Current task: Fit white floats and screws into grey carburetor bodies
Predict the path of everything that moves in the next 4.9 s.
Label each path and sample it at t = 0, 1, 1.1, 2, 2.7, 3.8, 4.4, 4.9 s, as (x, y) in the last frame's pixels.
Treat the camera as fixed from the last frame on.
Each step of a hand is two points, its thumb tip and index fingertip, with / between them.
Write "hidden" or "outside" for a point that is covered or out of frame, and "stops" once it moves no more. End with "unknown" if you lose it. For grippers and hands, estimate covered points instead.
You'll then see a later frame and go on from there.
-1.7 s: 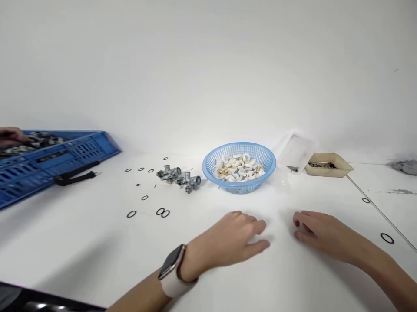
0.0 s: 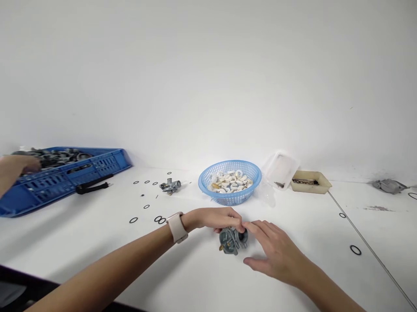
grey carburetor body: (233, 240) (243, 230) (241, 231) (243, 239) (235, 237) (237, 233) stops
white plastic float: hidden hidden hidden (238, 177) (236, 192) (244, 232) stops
left hand: (244, 230)/(233, 234) (247, 249)/(241, 238) (246, 251)/(238, 240) (250, 261)/(245, 233) (247, 230)/(240, 220) (246, 242)/(245, 231) stops
right hand: (249, 256)/(240, 228) (254, 237)/(254, 233) (259, 241)/(257, 229) (235, 181)/(238, 179) (233, 197)/(240, 197) (288, 184)/(288, 186) (280, 185)/(281, 179) (279, 184)/(281, 178)

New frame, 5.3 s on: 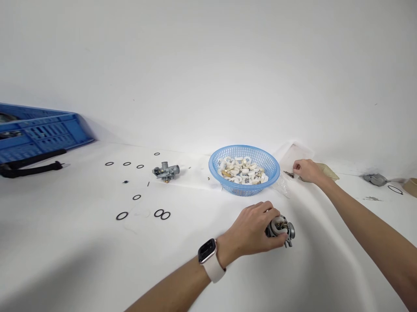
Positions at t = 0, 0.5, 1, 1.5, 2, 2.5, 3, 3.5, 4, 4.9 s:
grey carburetor body: (281, 231) (281, 230) (282, 229) (282, 227) (283, 228) (282, 228) (282, 228) (280, 230) (284, 225) (345, 190)
white plastic float: (278, 226) (277, 226) (277, 225) (277, 225) (278, 225) (277, 225) (278, 224) (279, 230) (282, 223) (346, 187)
small metal screw: (293, 171) (285, 217) (285, 216) (285, 219) (286, 220) (286, 221) (286, 221) hidden hidden hidden
left hand: (284, 237)/(278, 224) (281, 233)/(280, 223) (281, 232)/(281, 224) (281, 230)/(280, 223) (282, 229)/(280, 222) (283, 228)/(279, 222) (281, 228)/(279, 223) (277, 213)/(274, 217) (275, 214)/(272, 217) (278, 217)/(278, 221)
right hand: (293, 170)/(294, 172) (288, 211)/(287, 213) (286, 214)/(286, 216) (285, 223)/(281, 217) (287, 226)/(283, 219) (288, 228)/(282, 222) (288, 228)/(284, 223) (276, 251)/(268, 221) (279, 243)/(275, 218) (337, 188)/(346, 186)

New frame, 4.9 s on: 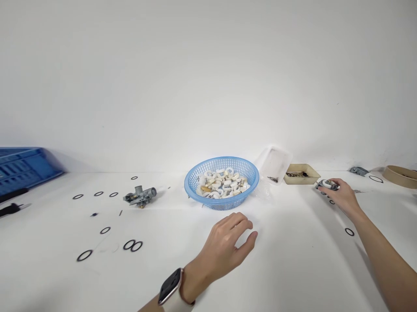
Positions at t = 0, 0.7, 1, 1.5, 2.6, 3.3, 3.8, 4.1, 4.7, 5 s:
grey carburetor body: (141, 196) (141, 196) (141, 196) (141, 196) hidden (141, 197) (143, 195) (146, 195) (178, 181) (237, 242)
left hand: (252, 229)/(253, 234) (246, 222)/(248, 228) (241, 217)/(244, 223) (244, 220)/(246, 227) (181, 179)/(178, 181) (145, 202)/(136, 187) (149, 191)/(142, 186) (148, 198)/(146, 186) (179, 178)/(175, 160) (236, 236)/(236, 202)
right hand: (318, 186)/(328, 182) (320, 187)/(331, 185) (320, 181)/(334, 174) (310, 186)/(310, 189) (303, 195)/(310, 203) (303, 195)/(310, 202) (304, 196)/(312, 202) (303, 196)/(310, 203) (291, 195)/(288, 193) (264, 253)/(264, 208)

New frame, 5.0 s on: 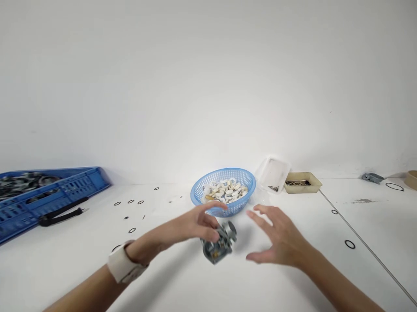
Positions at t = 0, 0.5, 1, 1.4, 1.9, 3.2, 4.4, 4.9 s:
grey carburetor body: (219, 242) (239, 262) (239, 252) (242, 239) (243, 245) (234, 249) (223, 255) (215, 251)
white plastic float: hidden hidden hidden hidden hidden hidden (213, 201) (216, 211)
left hand: (219, 237)/(227, 208) (244, 248)/(250, 225) (231, 223)/(244, 223) (240, 270)/(251, 228) (239, 266)/(244, 245) (238, 270)/(244, 223) (232, 234)/(232, 222) (224, 230)/(223, 213)
right hand: (247, 255)/(247, 214) (242, 278)/(235, 246) (239, 275)/(237, 241) (241, 255)/(242, 233) (242, 262)/(244, 243) (254, 208)/(257, 213) (209, 203)/(213, 203) (215, 222)/(217, 223)

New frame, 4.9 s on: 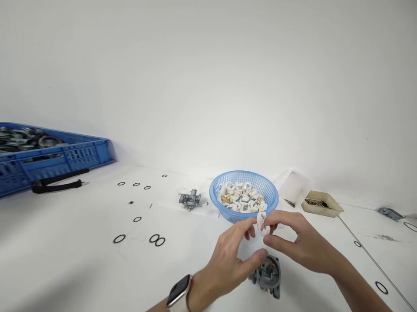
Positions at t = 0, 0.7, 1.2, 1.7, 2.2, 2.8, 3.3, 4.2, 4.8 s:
grey carburetor body: (267, 274) (269, 268) (271, 264) (266, 272) (266, 272) (270, 272) (268, 272) (269, 278) (269, 277)
white plastic float: (263, 224) (250, 185) hidden hidden hidden hidden hidden hidden hidden
white plastic float: hidden hidden (234, 193) (249, 217) (266, 236) (271, 241) (271, 259) (270, 267) (269, 270)
left hand: (263, 246)/(260, 225) (282, 276)/(263, 261) (282, 271)/(261, 261) (243, 221)/(240, 220) (258, 239)/(261, 240) (260, 249)/(264, 241) (259, 242)/(266, 257) (260, 240)/(267, 257) (266, 244)/(264, 261)
right hand: (264, 237)/(263, 238) (247, 187)/(246, 190) (230, 199)/(232, 195) (255, 215)/(254, 221) (276, 232)/(266, 235) (273, 248)/(265, 240) (276, 272)/(266, 268) (276, 280)/(283, 274) (276, 286)/(276, 275)

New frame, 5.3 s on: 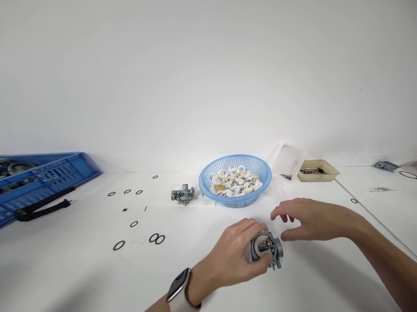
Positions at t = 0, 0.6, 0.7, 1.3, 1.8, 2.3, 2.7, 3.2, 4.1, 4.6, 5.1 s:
grey carburetor body: (267, 249) (267, 249) (267, 249) (269, 251) (271, 250) (271, 250) (271, 250) (273, 250) (263, 253) (258, 249) (266, 250)
left hand: (266, 253)/(270, 236) (266, 252)/(267, 237) (267, 253)/(268, 238) (269, 257)/(267, 239) (273, 258)/(266, 240) (273, 257)/(265, 241) (272, 257)/(265, 240) (273, 257)/(264, 241) (267, 241)/(261, 222) (275, 255)/(274, 244) (271, 255)/(275, 246)
right hand: (282, 237)/(274, 223) (284, 195)/(281, 189) (285, 192)/(282, 186) (285, 179)/(275, 177) (286, 176)/(286, 177) (292, 177)/(292, 179) (293, 174)/(293, 179) (291, 174)/(292, 176) (267, 225)/(276, 231) unknown

